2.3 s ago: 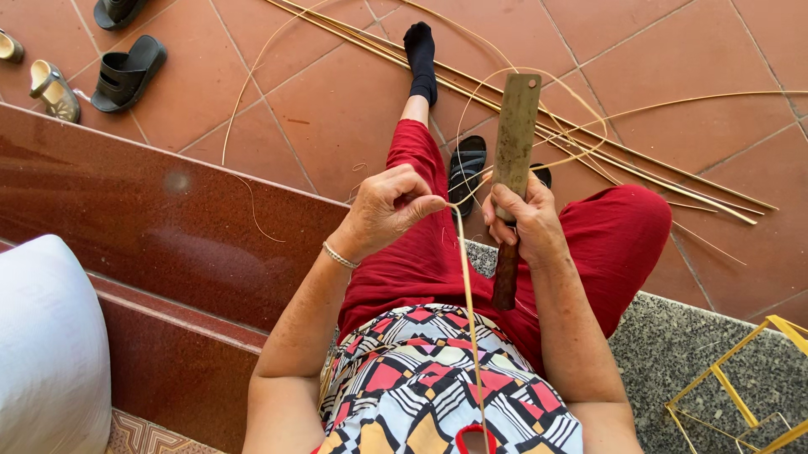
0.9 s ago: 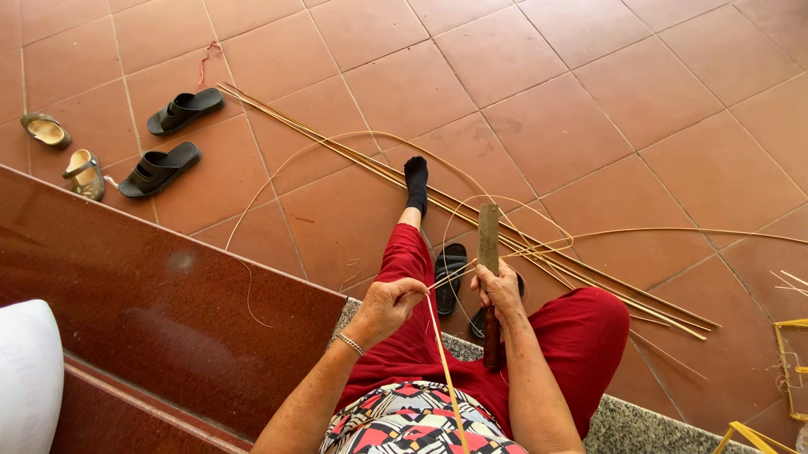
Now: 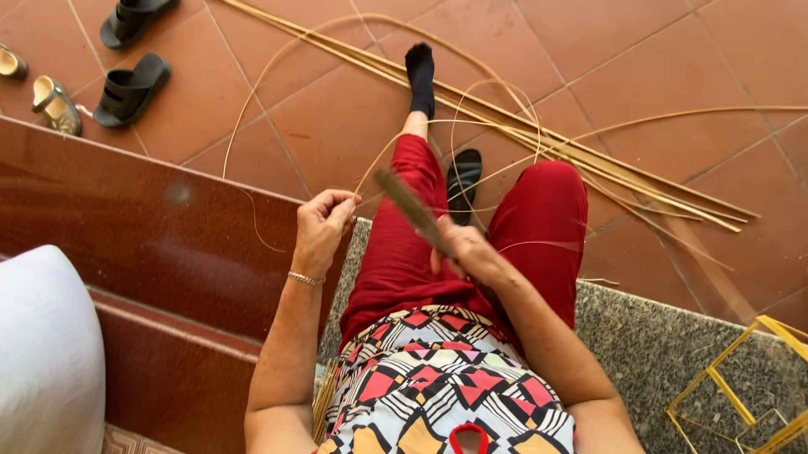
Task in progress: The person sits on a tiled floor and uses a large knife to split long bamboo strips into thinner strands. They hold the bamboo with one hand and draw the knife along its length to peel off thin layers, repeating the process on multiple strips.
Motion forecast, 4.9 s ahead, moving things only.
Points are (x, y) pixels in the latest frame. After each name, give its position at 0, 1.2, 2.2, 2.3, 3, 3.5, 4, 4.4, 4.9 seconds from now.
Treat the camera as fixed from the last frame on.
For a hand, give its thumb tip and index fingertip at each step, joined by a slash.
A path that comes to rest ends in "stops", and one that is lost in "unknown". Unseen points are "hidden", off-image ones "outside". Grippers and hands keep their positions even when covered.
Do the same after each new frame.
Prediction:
large knife with wooden handle: (432, 232) (431, 263) (460, 244) (452, 245) (442, 259) (453, 252) (477, 246) stops
long thin bamboo strip: (376, 161) (490, 188) (510, 197) (510, 197) (508, 219) (517, 215) (526, 216) (524, 216) (518, 215)
left hand: (351, 201)/(359, 201) (412, 268)/(424, 275) (377, 294)/(381, 290) (387, 284)/(391, 264) (419, 261)/(432, 257) (422, 261)/(422, 256) (377, 273)/(377, 271) (327, 285)/(329, 282) (287, 293)/(289, 288)
right hand: (443, 219)/(431, 259) (439, 269)/(436, 249) (461, 248)/(464, 231) (453, 252)/(457, 234) (446, 269)/(444, 240) (456, 262)/(458, 246) (480, 250)/(478, 237) (483, 247)/(482, 236) (479, 242)/(477, 232)

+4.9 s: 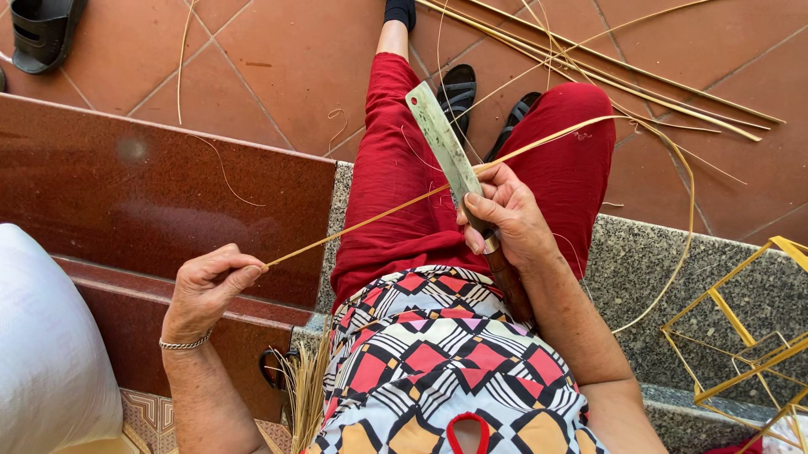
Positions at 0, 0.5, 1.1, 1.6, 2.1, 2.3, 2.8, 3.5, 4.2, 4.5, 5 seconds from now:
large knife with wooden handle: (468, 194) (448, 211) (478, 194) (523, 176) (499, 189) (523, 175) (529, 166) (485, 195) (478, 203) (471, 204) (581, 158)
long thin bamboo strip: (518, 153) (521, 152) (535, 147) (547, 143) (543, 148) (549, 143) (548, 139) (545, 140) (539, 127) (535, 125) (514, 126)
left hand: (261, 274)/(262, 268) (389, 231)/(390, 211) (405, 229)/(406, 225) (366, 222)/(370, 218) (412, 199)/(410, 198) (371, 169)/(367, 173) (418, 198)/(410, 193) (443, 200)/(444, 181) (445, 211)/(446, 206) (444, 211)/(445, 208) (414, 206)/(417, 204)
right hand: (472, 194)/(469, 179) (449, 216)/(450, 195) (479, 197)/(479, 180) (531, 177)/(524, 157) (502, 195)/(504, 173) (529, 181)/(531, 160) (536, 173)/(535, 151) (486, 202)/(491, 180) (474, 209)/(496, 178) (456, 227)/(489, 171) (572, 170)/(600, 126)

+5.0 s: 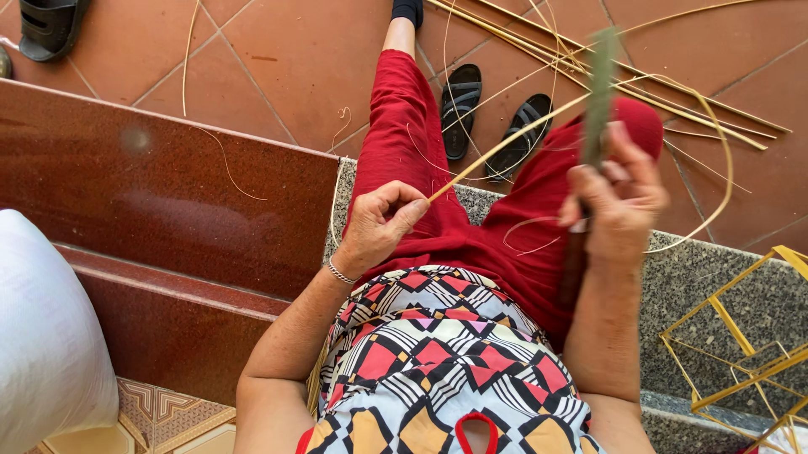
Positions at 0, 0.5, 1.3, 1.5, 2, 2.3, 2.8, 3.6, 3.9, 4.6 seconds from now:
large knife with wooden handle: (590, 164) (514, 197) (458, 213) (474, 206) (488, 191) (515, 173) (456, 215) (494, 193) (523, 183) (538, 169)
long thin bamboo strip: (524, 130) (520, 110) (520, 130) (523, 138) (539, 139) (555, 135) (525, 143) (551, 141) (572, 139) (603, 134)
left hand: (421, 206)/(424, 205) (408, 213)/(408, 209) (432, 209)/(436, 194) (422, 219)/(429, 211) (385, 243)/(391, 232) (372, 250)/(378, 241) (442, 219)/(448, 202) (407, 249)/(408, 241) (373, 254)/(373, 248) (313, 227)/(318, 205)
right hand: (580, 175)/(609, 132) (520, 195)/(502, 166) (461, 216)/(456, 191) (475, 204)/(475, 187) (494, 193)/(497, 173) (521, 182)/(522, 168) (461, 217)/(466, 194) (503, 198)/(502, 181) (528, 186)/(532, 169) (543, 172)/(557, 153)

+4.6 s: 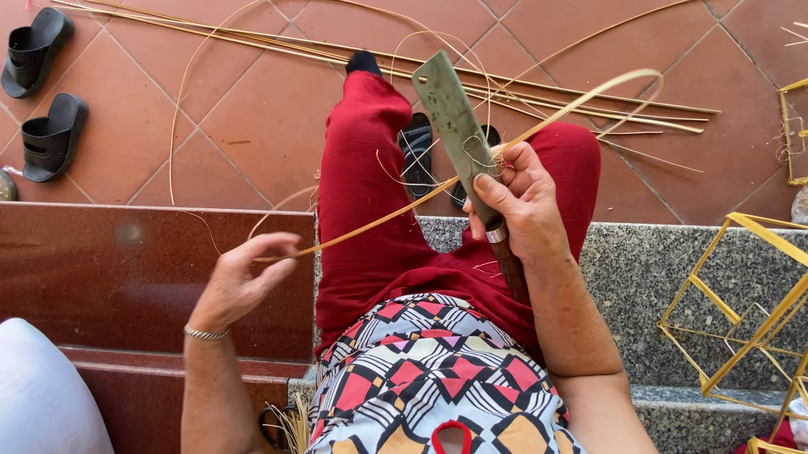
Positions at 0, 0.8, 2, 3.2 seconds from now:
large knife with wooden handle: (477, 177) (467, 198) (548, 149) (493, 176)
long thin bamboo strip: (524, 136) (523, 145) (611, 117) (554, 132)
left hand: (293, 265)/(295, 245) (415, 221)/(409, 216) (319, 210)/(314, 207) (373, 226)/(368, 220)
right hand: (482, 178)/(491, 160) (474, 199)/(479, 181) (552, 156)/(567, 137) (498, 182)/(501, 164)

